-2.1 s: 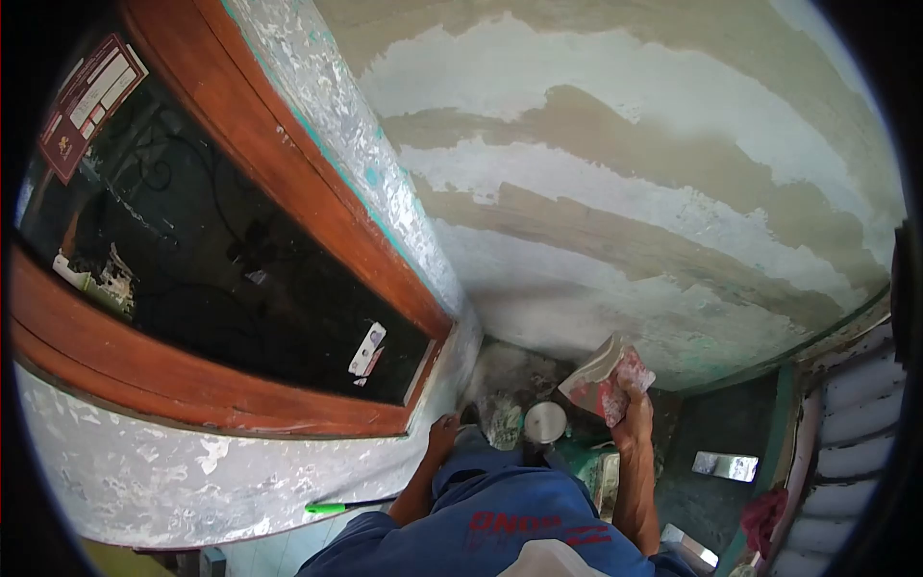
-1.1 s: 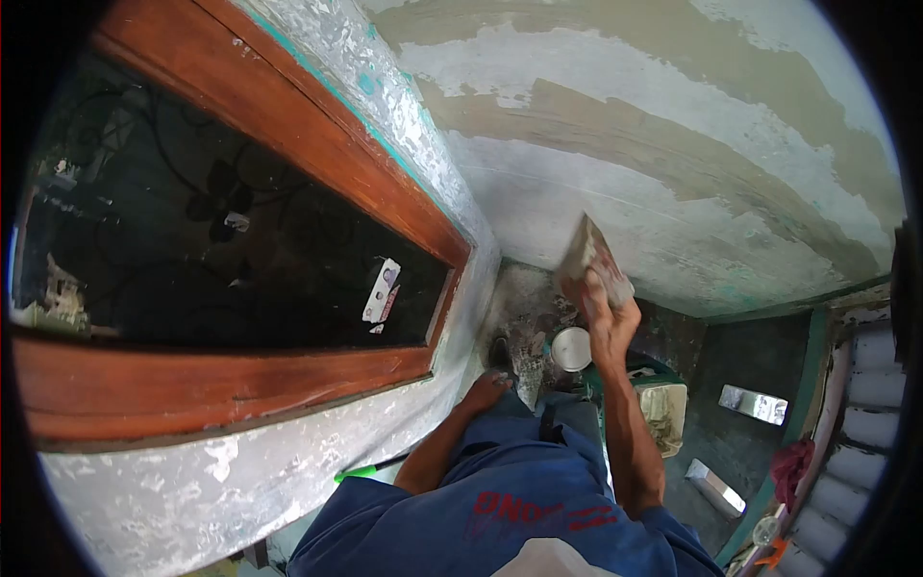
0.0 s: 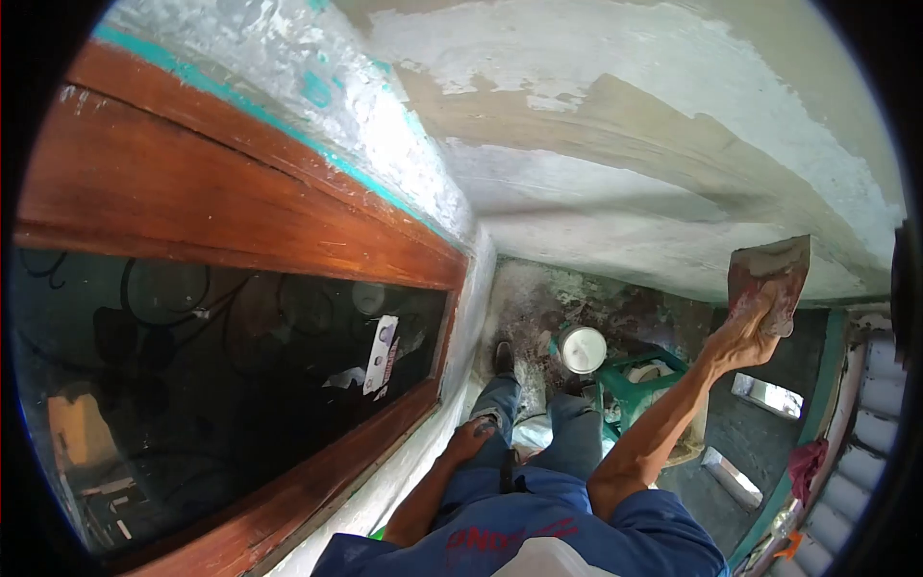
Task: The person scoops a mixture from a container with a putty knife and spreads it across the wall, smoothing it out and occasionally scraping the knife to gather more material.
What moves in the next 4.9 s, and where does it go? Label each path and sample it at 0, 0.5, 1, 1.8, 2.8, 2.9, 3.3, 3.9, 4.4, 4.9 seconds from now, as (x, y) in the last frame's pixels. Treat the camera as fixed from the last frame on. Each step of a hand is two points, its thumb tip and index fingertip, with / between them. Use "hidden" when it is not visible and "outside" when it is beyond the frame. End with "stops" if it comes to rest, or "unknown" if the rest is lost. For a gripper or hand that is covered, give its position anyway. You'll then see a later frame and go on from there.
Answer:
wide red and white plaster scraper: (769, 280) (445, 148) (644, 226) (704, 81) (820, 309) stops
left hand: (494, 430)/(487, 421) (514, 420)/(509, 406) (502, 378)/(495, 359) (480, 398)/(473, 381) (687, 304)/(701, 283) (667, 311)/(679, 290) (572, 335)/(578, 315) (569, 377)/(573, 357) (579, 356)/(579, 333) (558, 366)/(558, 342)
right hand: (766, 295)/(770, 284) (457, 165)/(452, 144) (652, 250)/(658, 228) (695, 118)/(714, 103) (828, 316)/(825, 310) (832, 313)/(828, 308) (835, 308)/(831, 302) (820, 312)/(822, 306) (827, 305)/(821, 298) (819, 309)/(820, 303)

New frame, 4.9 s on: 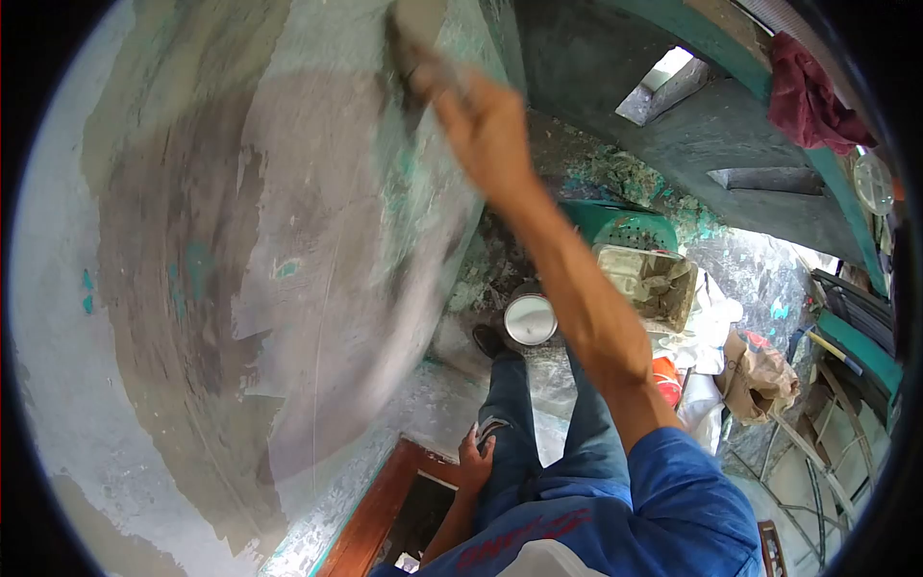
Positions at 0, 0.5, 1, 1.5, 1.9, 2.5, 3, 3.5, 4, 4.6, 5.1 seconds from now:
wide red and white plaster scraper: (423, 61) (488, 39) (538, 27) (480, 81) (429, 9) outside (504, 8) outside (479, 9) (429, 96) outside
left hand: (493, 439)/(474, 424) (484, 422)/(464, 407) (482, 427)/(459, 412) (496, 432)/(473, 416) (482, 425)/(460, 411) (489, 434)/(466, 422) (487, 419)/(465, 405) (481, 431)/(459, 419) (486, 423)/(466, 410) stops
right hand: (426, 85)/(422, 65) (493, 7)/(497, 32) (551, 20)/(539, 23) (484, 68)/(471, 51) outside (483, 10)/outside (510, 3)/outside (474, 28)/outside (494, 35)/(484, 6) (469, 112)/(448, 72) (461, 39)/(457, 2)

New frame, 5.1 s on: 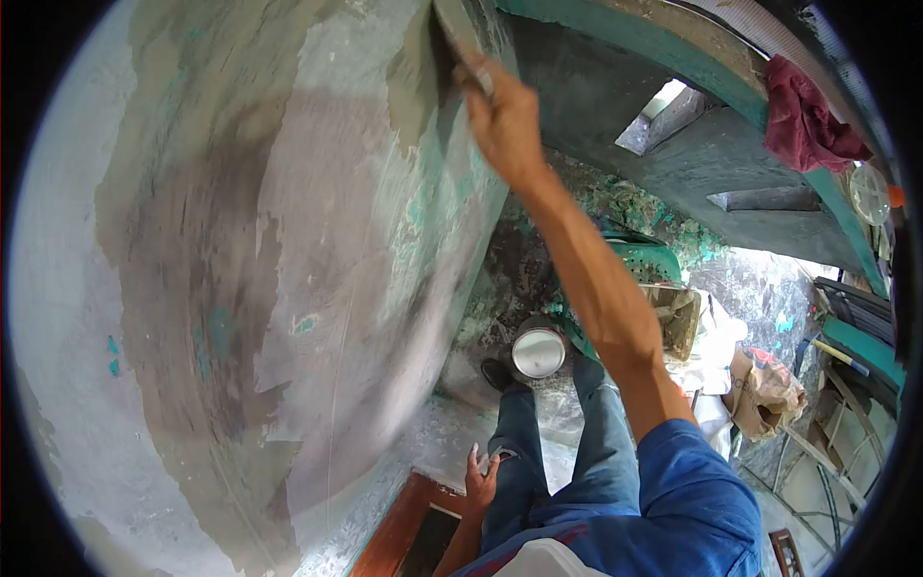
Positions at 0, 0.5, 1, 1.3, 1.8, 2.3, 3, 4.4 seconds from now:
wide red and white plaster scraper: (460, 46) (462, 214) (469, 243) (401, 186) (361, 275) (408, 218) (366, 196) (387, 317)
left hand: (498, 459)/(475, 444) (478, 451)/(457, 436) (467, 467)/(446, 453) (483, 463)/(462, 448) (489, 461)/(466, 445) (495, 467)/(470, 450) (465, 470)/(446, 456) (506, 458)/(483, 439)
right hand: (466, 88)/(461, 49) (469, 206)/(459, 197) (484, 253)/(467, 242) (405, 229)/(404, 204) (400, 311)/(382, 282) (433, 200)/(419, 189) (355, 183)/(368, 195) (445, 330)/(419, 313)

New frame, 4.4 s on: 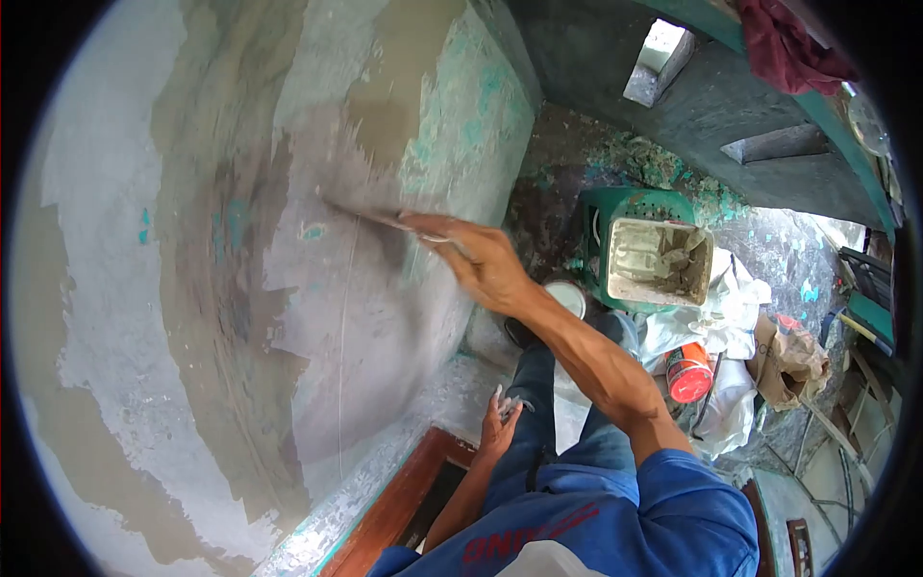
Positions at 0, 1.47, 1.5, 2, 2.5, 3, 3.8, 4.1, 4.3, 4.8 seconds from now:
wide red and white plaster scraper: (382, 219) (556, 268) (557, 260) (581, 218) (580, 225) (588, 220) (625, 247) (670, 278) (677, 293) (684, 297)
small plaster-covered putty knife: (678, 257) (678, 257) (678, 257) (669, 259) (664, 259) (675, 249) (698, 270) (715, 306) (723, 313) (729, 309)
left hand: (520, 404)/(498, 384) (563, 311)/(553, 297) (561, 302)/(548, 288) (587, 249)/(583, 238) (586, 248)/(582, 241) (591, 248)/(588, 242) (571, 247)/(575, 241) (628, 245)/(637, 239) (635, 255)/(645, 253) (656, 258)/(661, 258)
right hand: (437, 234)/(411, 213) (693, 262)/(688, 239) (697, 257)/(686, 235) (701, 275)/(694, 264) (685, 267)/(683, 256) (688, 273)/(688, 264) (716, 288)/(719, 266) (714, 319)/(724, 299) (717, 324)/(729, 307) (725, 322)/(734, 307)

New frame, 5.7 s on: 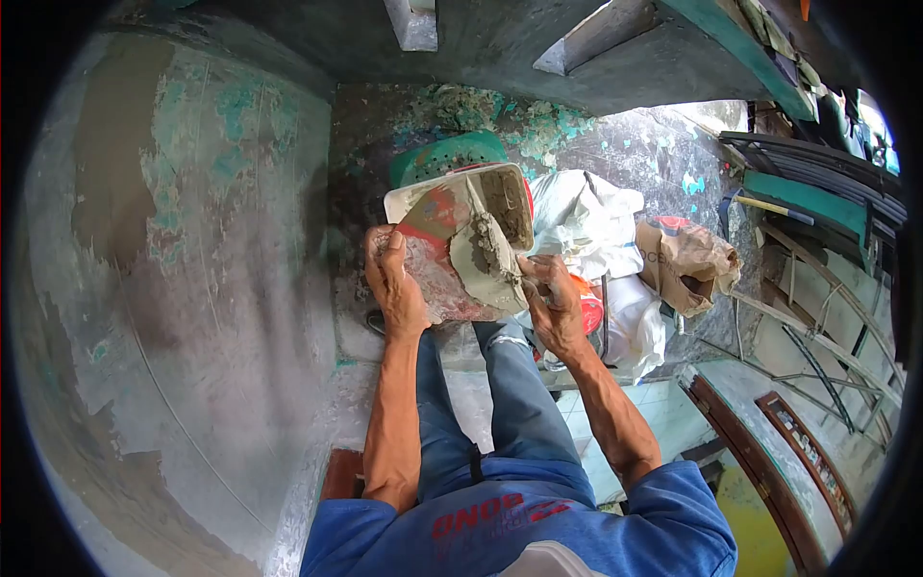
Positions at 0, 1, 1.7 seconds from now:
wide red and white plaster scraper: (459, 252) (397, 240) (232, 199)
small plaster-covered putty knife: (513, 265) (497, 241) (395, 251)
left hand: (391, 236)/(405, 234) (334, 249)/(344, 232) (259, 287)/(264, 265)
right hand: (524, 284)/(518, 263) (507, 268)/(511, 239) (244, 211)/(246, 201)

